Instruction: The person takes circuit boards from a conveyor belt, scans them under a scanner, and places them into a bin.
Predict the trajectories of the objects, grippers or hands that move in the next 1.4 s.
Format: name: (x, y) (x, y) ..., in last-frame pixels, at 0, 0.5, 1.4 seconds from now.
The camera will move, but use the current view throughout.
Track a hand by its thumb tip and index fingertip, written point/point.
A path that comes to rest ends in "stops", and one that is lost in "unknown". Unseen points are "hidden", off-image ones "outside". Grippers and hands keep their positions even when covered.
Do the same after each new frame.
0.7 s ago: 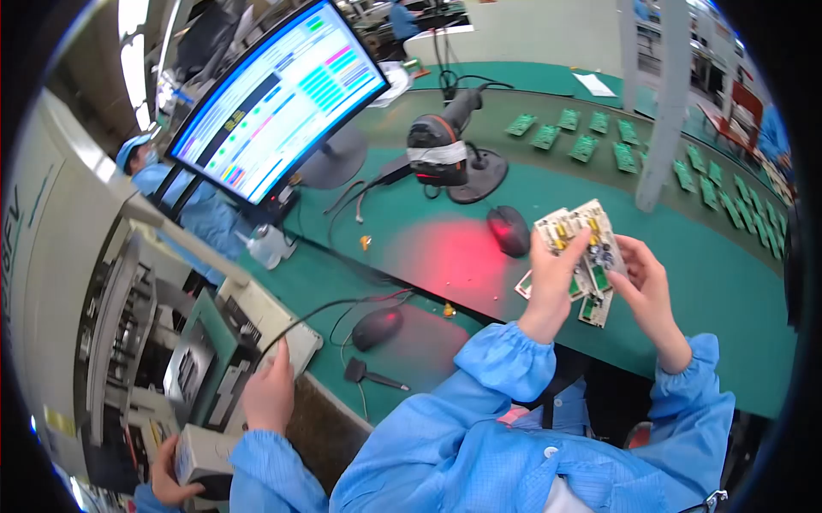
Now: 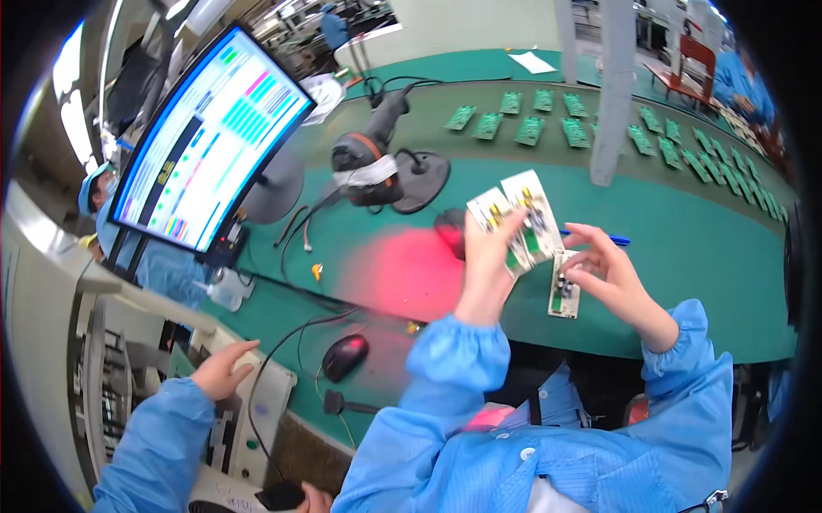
pair of cream and green circuit boards: (516, 222) (440, 97) (425, 119)
left hand: (523, 211)/(502, 196) (442, 102)/(438, 94) (412, 110)/(395, 112)
right hand: (575, 275)/(569, 230) (593, 255)/(595, 239) (579, 259)/(581, 243)

